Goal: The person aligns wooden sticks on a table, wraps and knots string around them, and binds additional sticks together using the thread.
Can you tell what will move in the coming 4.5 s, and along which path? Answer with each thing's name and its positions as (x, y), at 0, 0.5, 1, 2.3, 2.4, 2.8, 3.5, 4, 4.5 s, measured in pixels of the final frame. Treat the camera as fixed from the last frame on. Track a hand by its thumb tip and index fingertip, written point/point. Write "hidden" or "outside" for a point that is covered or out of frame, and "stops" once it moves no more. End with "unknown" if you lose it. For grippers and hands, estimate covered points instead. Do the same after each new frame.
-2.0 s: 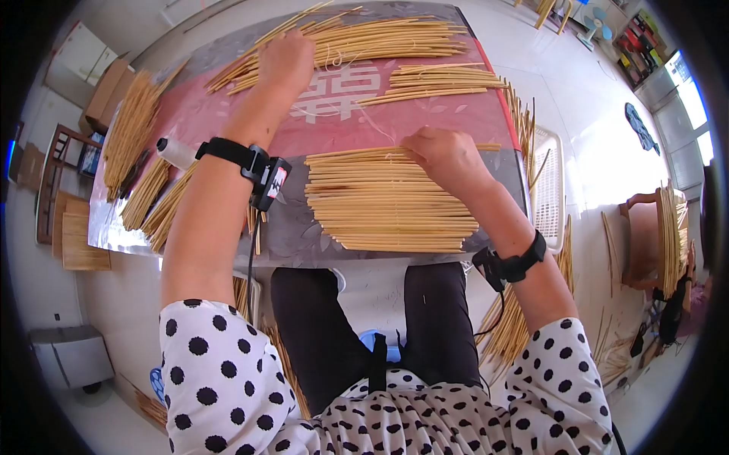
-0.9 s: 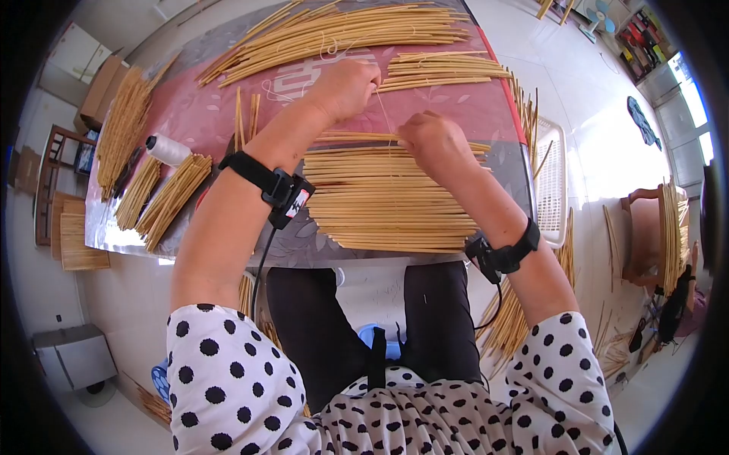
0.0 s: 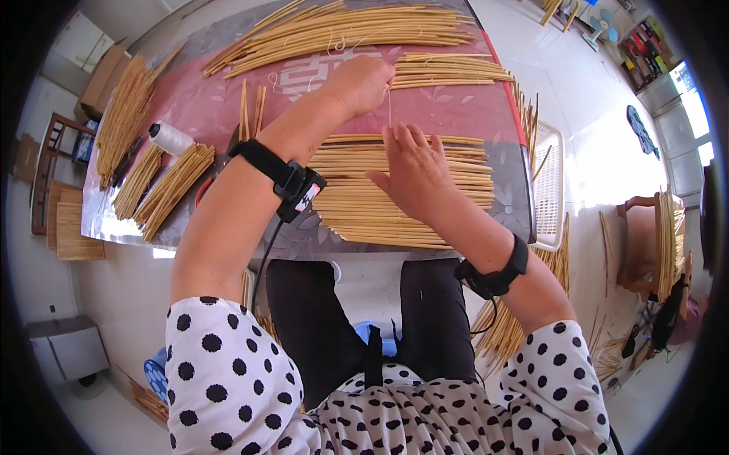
white string with needle: (390, 107) (389, 110) (333, 89) (333, 89) (333, 89) (344, 96) (335, 90) (332, 97) (332, 97)
left hand: (384, 85)/(384, 86) (381, 78)/(388, 74) (361, 99)/(367, 70) (389, 159)/(382, 115) (384, 133)/(379, 108) (383, 124)/(379, 123) (392, 124)/(385, 123) (397, 206)/(389, 150) (401, 219)/(384, 149)
right hand: (376, 173)/(388, 128) (364, 197)/(398, 139) (373, 194)/(405, 137) (409, 174)/(431, 132) (402, 173)/(421, 132) (386, 182)/(406, 137) (387, 191)/(407, 138) (396, 186)/(406, 141) (397, 184)/(411, 139)

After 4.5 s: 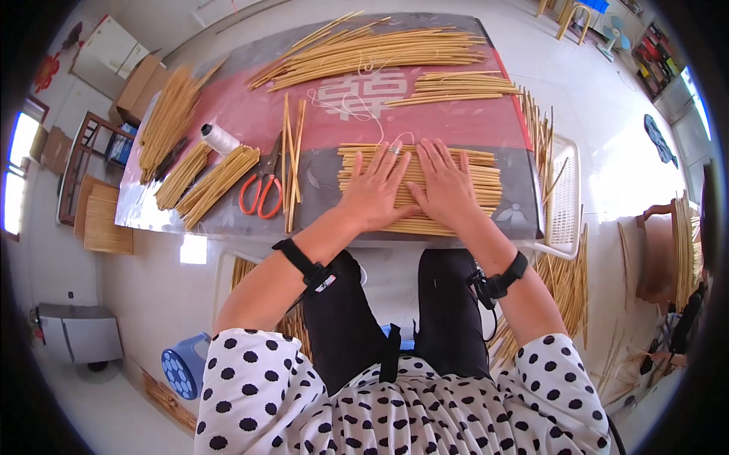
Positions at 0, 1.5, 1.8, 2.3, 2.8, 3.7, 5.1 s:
white string with needle: (364, 111) (364, 111) (361, 109) (350, 107) (306, 235) (391, 186) (419, 270)
left hand: (416, 210)/(401, 152) (330, 126)/(326, 119) (348, 115)/(348, 111) (313, 58)/(318, 61) (213, 159)/(224, 148) (371, 220)/(383, 223) (369, 241)/(366, 210)
right hand: (413, 181)/(424, 144) (405, 186)/(418, 144) (405, 188)/(419, 145) (404, 188)/(420, 144) (402, 190)/(419, 146) (438, 217)/(432, 198) (493, 293)/(491, 273)

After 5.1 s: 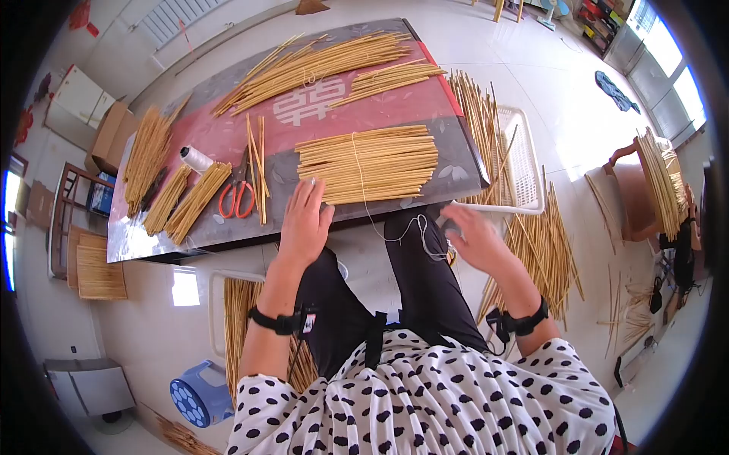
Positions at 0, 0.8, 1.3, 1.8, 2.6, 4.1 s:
pair of wooden sticks: (379, 91) (379, 91) (379, 98) (395, 95) (348, 273) (381, 257)
left hand: (329, 209)/(322, 185) (362, 164)/(337, 133) (361, 166)/(338, 133) (356, 152)/(326, 123) (339, 285)/(333, 278) (384, 264)/(391, 260)
right hand: (449, 236)/(443, 219) (396, 141)/(400, 115) (394, 95)/(392, 90) (407, 104)/(408, 98) (364, 282)/(365, 274) (387, 274)/(383, 275)

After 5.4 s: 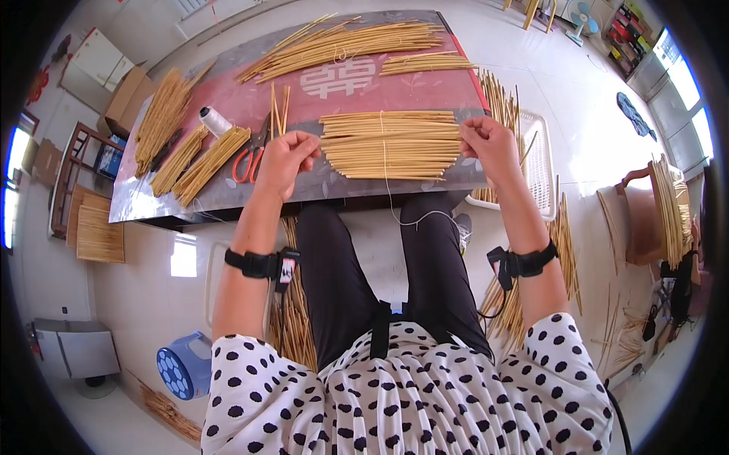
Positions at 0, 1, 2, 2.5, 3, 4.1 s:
white string with needle: (398, 221) (398, 221) (398, 221) (398, 221) (398, 221) (437, 208)
pair of wooden sticks: (390, 135) (389, 102) (386, 110) (377, 96) (426, 147) (495, 232)
left hand: (315, 138)/(319, 143) (336, 109)/(337, 111) (335, 114)/(334, 113) (338, 95)/(338, 94) (379, 129)/(379, 120) (435, 232)/(431, 228)
right hand: (461, 127)/(461, 127) (444, 103)/(443, 101) (436, 95)/(436, 92) (399, 96)/(396, 93) (456, 159)/(456, 154) (496, 237)/(491, 238)

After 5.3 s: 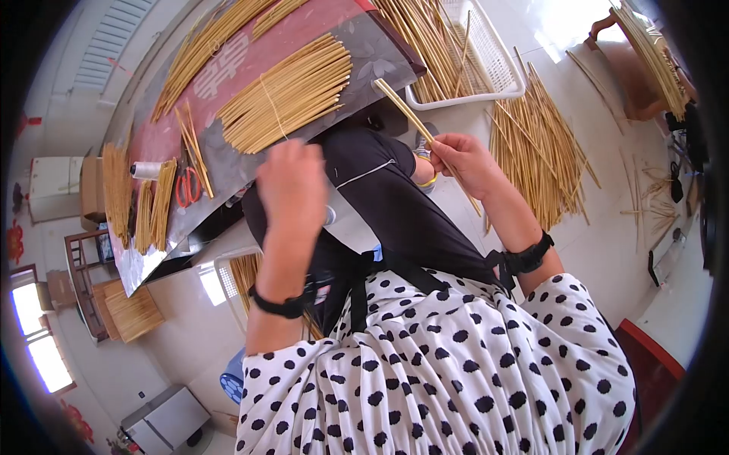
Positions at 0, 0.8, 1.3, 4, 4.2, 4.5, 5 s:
white string with needle: (347, 182) (309, 155) (294, 173) (299, 172) (299, 172) (299, 171) (295, 164)
pair of wooden sticks: (432, 141) (428, 147) (357, 214) (360, 207) (360, 207) (359, 208) (356, 212)
left hand: (319, 166)/(313, 161) (374, 185)/(369, 190) (341, 227)/(337, 222) (334, 241)/(333, 233) stops
right hand: (432, 143)/(427, 150) (435, 152)/(424, 161) (366, 218)/(363, 223) (360, 212)/(357, 214) (360, 212)/(357, 214) (360, 214)/(355, 216) (359, 220)/(352, 218)

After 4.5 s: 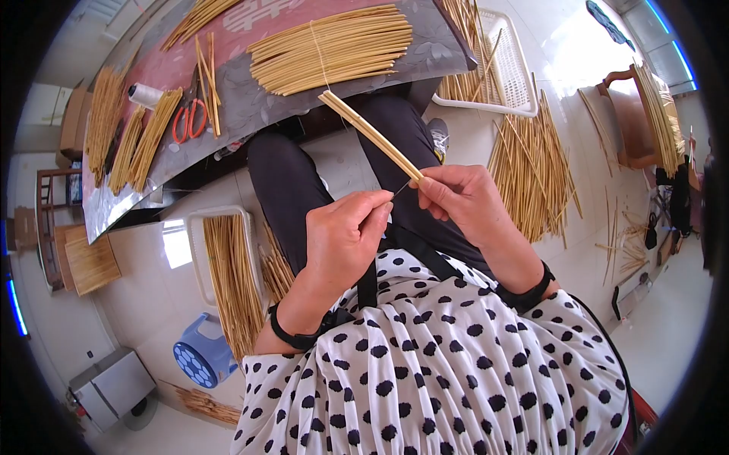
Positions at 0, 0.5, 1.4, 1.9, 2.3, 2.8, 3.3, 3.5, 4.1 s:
white string with needle: (344, 125) (342, 116) (351, 119) (346, 118) (341, 116) (336, 111) (338, 115) (350, 138) (350, 106)
pair of wooden sticks: (418, 177) (412, 180) (373, 161) (391, 162) (392, 168) (393, 162) (363, 147) (366, 114) (347, 35)
left hand: (386, 206)/(387, 195) (389, 204)/(388, 196) (356, 169)/(355, 165) (377, 173)/(377, 168) (383, 179)/(383, 173) (381, 176)/(381, 177) (358, 149)/(339, 157) (318, 124)/(303, 123) (334, 28)/(320, 36)
right hand: (419, 184)/(409, 185) (415, 190)/(404, 187) (524, 89)/(507, 85) (408, 164)/(404, 159) (402, 173)/(400, 164) (402, 178)/(402, 157) (390, 174)/(377, 137) (395, 124)/(384, 105) (364, 40)/(355, 26)

